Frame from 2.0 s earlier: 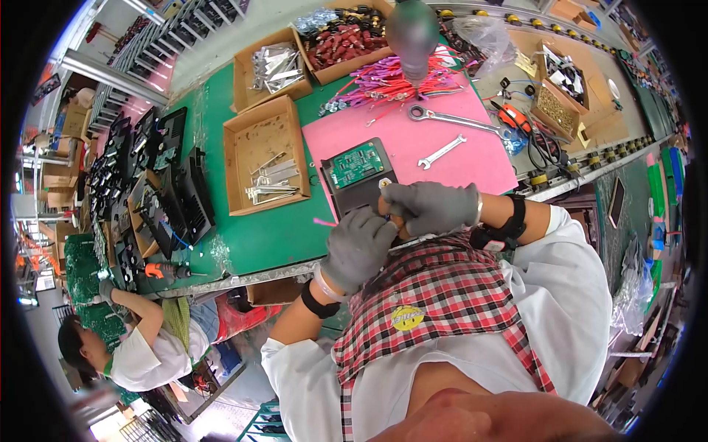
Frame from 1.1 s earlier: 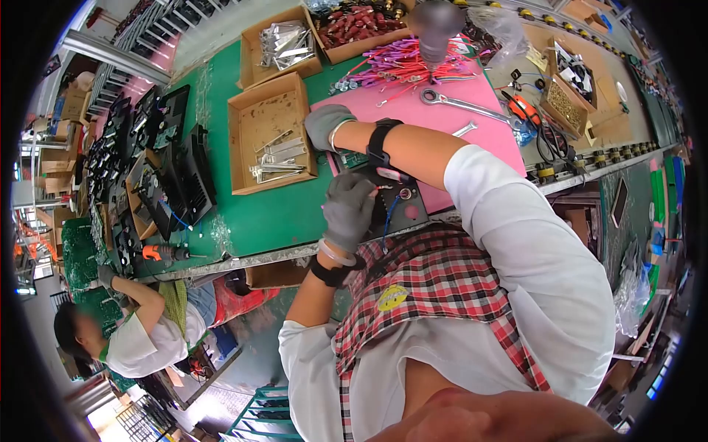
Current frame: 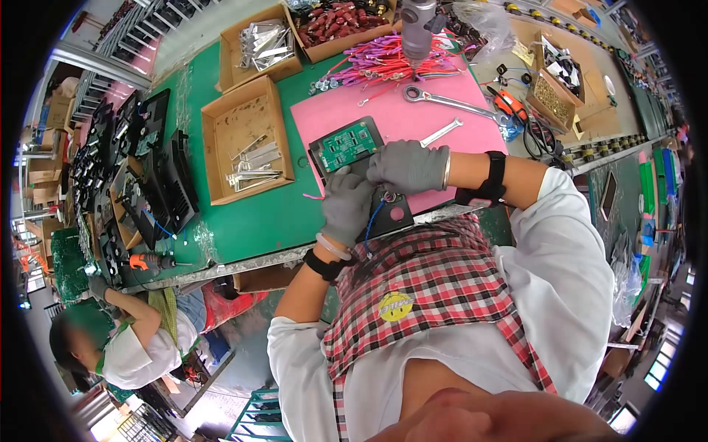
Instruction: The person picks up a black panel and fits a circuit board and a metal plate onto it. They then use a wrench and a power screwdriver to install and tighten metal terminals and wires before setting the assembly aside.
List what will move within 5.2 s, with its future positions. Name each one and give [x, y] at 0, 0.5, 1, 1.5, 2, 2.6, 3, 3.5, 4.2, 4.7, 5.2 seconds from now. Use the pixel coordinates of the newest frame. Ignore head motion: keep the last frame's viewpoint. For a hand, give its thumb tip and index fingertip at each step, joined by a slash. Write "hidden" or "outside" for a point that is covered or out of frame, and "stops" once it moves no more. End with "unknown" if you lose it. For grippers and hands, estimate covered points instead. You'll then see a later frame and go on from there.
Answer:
black panel with green circuit board: [361, 175] [358, 177] [359, 178] [359, 177] [358, 176] [360, 177] [362, 175] [360, 177] [343, 185] [334, 180] [338, 195]
red wire with ring terminal: [322, 199] [320, 199] [321, 198] [320, 199] [321, 198] [322, 199] [323, 198] [364, 190] [338, 191] [323, 194] [330, 203]
left hand: [370, 191]/[373, 183] [370, 191]/[371, 183] [370, 192]/[369, 184] [369, 192]/[368, 187] [369, 192]/[367, 188] [369, 193]/[368, 188] [368, 193]/[368, 187] [358, 197]/[355, 188] [328, 193]/[324, 199] [326, 196]/[320, 199] [332, 206]/[327, 214]
right hand: [389, 183]/[383, 180] [389, 184]/[389, 175] [388, 185]/[386, 180] [386, 187]/[387, 171] [390, 187]/[388, 175] [386, 184]/[382, 174] [388, 189]/[383, 177] [393, 172]/[390, 149] [387, 157]/[378, 131] [375, 154]/[364, 130] [383, 184]/[371, 181]

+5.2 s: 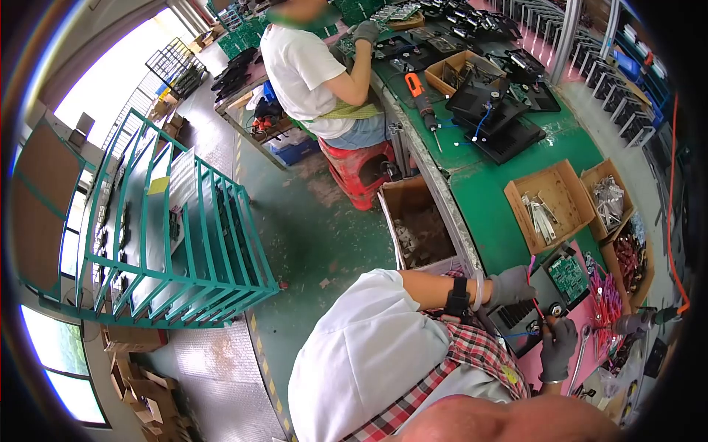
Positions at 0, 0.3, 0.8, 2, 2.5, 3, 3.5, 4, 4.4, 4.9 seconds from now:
black panel with green circuit board: [540, 298] [538, 300] [535, 304] [556, 299] [559, 304] [557, 307] [567, 294] [569, 294] [568, 302] [568, 306]
red wire with ring terminal: [533, 293] [534, 294] [533, 302] [542, 294] [546, 299] [543, 300] [550, 290] [553, 291] [553, 297] [553, 300]
small open-end wrench: hidden hidden hidden [573, 354] [565, 337] [566, 340] [562, 338] [578, 342] [579, 334] [575, 336]
left hand: [533, 296]/[521, 291] [536, 295]/[520, 292] [536, 300]/[523, 297] [545, 293]/[551, 287] [548, 300]/[553, 297] [546, 299]/[551, 297] [553, 291]/[559, 283] [558, 291]/[564, 282] [555, 297]/[562, 291] [556, 300]/[563, 293]
right hand: [548, 329]/[552, 321] [546, 329]/[552, 324] [542, 333]/[549, 330] [563, 354]/[568, 351] [568, 342]/[569, 333] [566, 345]/[569, 337] [561, 337]/[559, 342] [573, 345]/[576, 346] [577, 340]/[583, 341] [577, 340]/[582, 341]

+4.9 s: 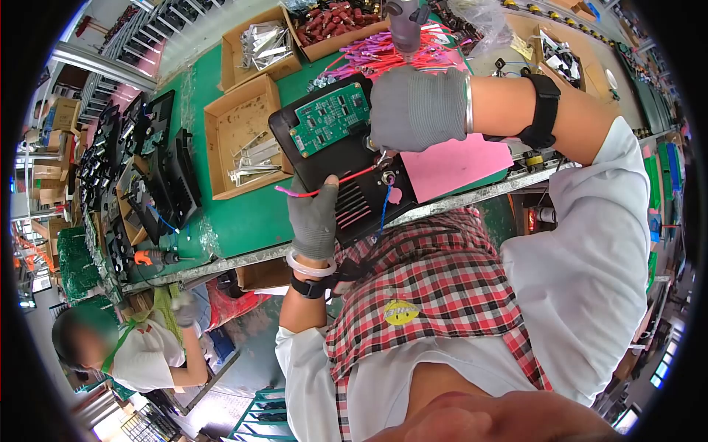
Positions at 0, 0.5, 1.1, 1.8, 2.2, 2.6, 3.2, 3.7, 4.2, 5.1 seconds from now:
black panel with green circuit board: [345, 156] [347, 160] [338, 160] [364, 172] [361, 170] [360, 168] [371, 169] stops
red wire with ring terminal: [331, 185] [330, 186] [323, 188] [350, 187] [350, 185] [344, 182] [360, 174] stops
small open-end wrench: [387, 151] [386, 153] [392, 153] [410, 173] [411, 175] [441, 126] [438, 137] [438, 137] [438, 137] hidden
short silver bolt: hidden hidden hidden hidden hidden hidden hidden hidden [370, 90] [398, 143]
left hand: [331, 178]/[327, 162] [332, 179]/[330, 164] [326, 183]/[320, 167] [350, 184]/[353, 174] [350, 182]/[353, 174] [345, 179]/[356, 185] [256, 188]/[253, 189] [236, 66]/[231, 69] [253, 52]/[250, 47] [359, 172]/[361, 176]
right hand: [400, 138]/[404, 128] [400, 143]/[403, 127] [400, 150]/[411, 140] [414, 172]/[418, 169] [412, 174]/[416, 171] [437, 132]/[443, 127] [334, 79]/[335, 79] [333, 76]/[334, 78] [373, 94]/[375, 91] [411, 147]/[402, 141]

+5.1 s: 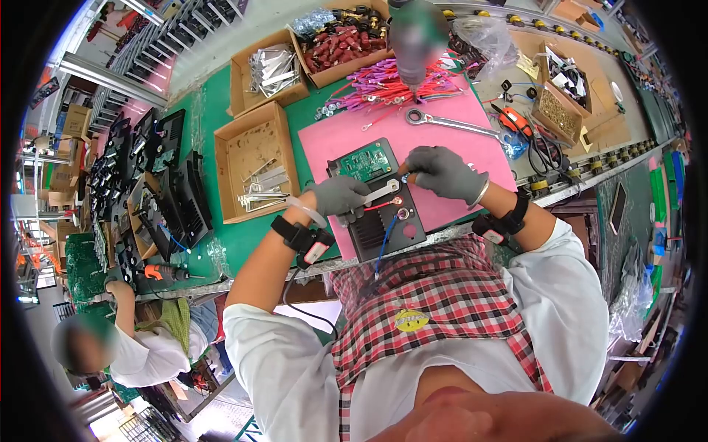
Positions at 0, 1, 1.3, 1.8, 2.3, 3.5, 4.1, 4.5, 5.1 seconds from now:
gray and green power screwdriver: [415, 46] [415, 46] [415, 46] [415, 46] [415, 46] [415, 46] [401, 29] [387, 104] [400, 115]
left hand: [363, 201]/[366, 205] [361, 199]/[365, 203] [362, 198]/[362, 200] [365, 203]/[361, 190] [357, 201]/[374, 189] stops
right hand: [413, 178]/[405, 172] [398, 188]/[392, 184] [397, 186]/[393, 181] [396, 185]/[394, 179] [396, 185]/[393, 180] [397, 168]/[401, 156] [397, 74]/[398, 46] [361, 157]/[358, 132] [362, 163]/[366, 148]

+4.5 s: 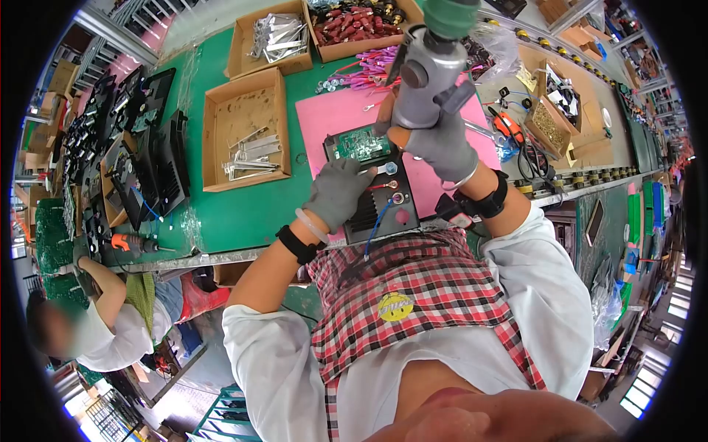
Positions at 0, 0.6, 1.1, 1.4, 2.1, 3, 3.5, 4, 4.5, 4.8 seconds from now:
gray and green power screwdriver: [427, 80] [430, 94] [416, 88] [419, 89] [416, 92] [406, 96] [407, 110] [409, 120] stops
left hand: [356, 185]/[371, 171] [357, 185]/[370, 171] [360, 182]/[373, 168] [361, 180]/[375, 167] [361, 181]/[375, 168] [365, 192]/[348, 172] [365, 186]/[349, 177] [364, 187]/[348, 179] [362, 190]/[349, 183] [361, 192]/[350, 185]
right hand: [386, 128]/[386, 103] [378, 138]/[384, 123] [378, 134]/[383, 120] [378, 137]/[383, 113] [378, 135]/[381, 115] [380, 151]/[369, 93] [379, 158]/[365, 100] [376, 170]/[370, 108] [384, 167]/[369, 125] [382, 169]/[368, 123]

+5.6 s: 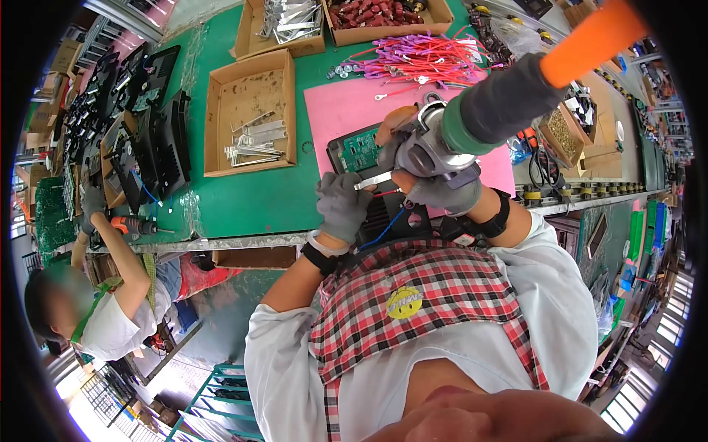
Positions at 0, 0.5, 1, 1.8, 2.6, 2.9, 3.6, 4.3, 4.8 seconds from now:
black panel with green circuit board: [377, 185] [377, 185] [381, 183] [373, 160] [392, 160] stops
flat silver metal plate: [375, 180] [381, 180] [389, 158] [389, 158] [389, 158] [389, 158] [389, 158] hidden hidden
gray and green power screwdriver: [438, 143] [485, 125] [516, 31] [504, 28] stops
black and brass terminal: hidden hidden hidden hidden hidden hidden [285, 47] [408, 176] [405, 159]
left hand: [370, 189]/[359, 183] [372, 188]/[359, 183] [354, 214]/[335, 196] [341, 193]/[336, 177] [361, 201]/[352, 183] [364, 204]/[355, 195] [338, 189]/[326, 169] [399, 189]/[399, 157] [384, 162]/[394, 150]
right hand: [399, 176]/[390, 133] [405, 153]/[405, 94] [465, 52]/[468, 27] [468, 142]/[466, 132] [335, 14]/[334, 8] outside [293, 58]/[285, 32] [433, 170]/[433, 158] [415, 163]/[412, 140]

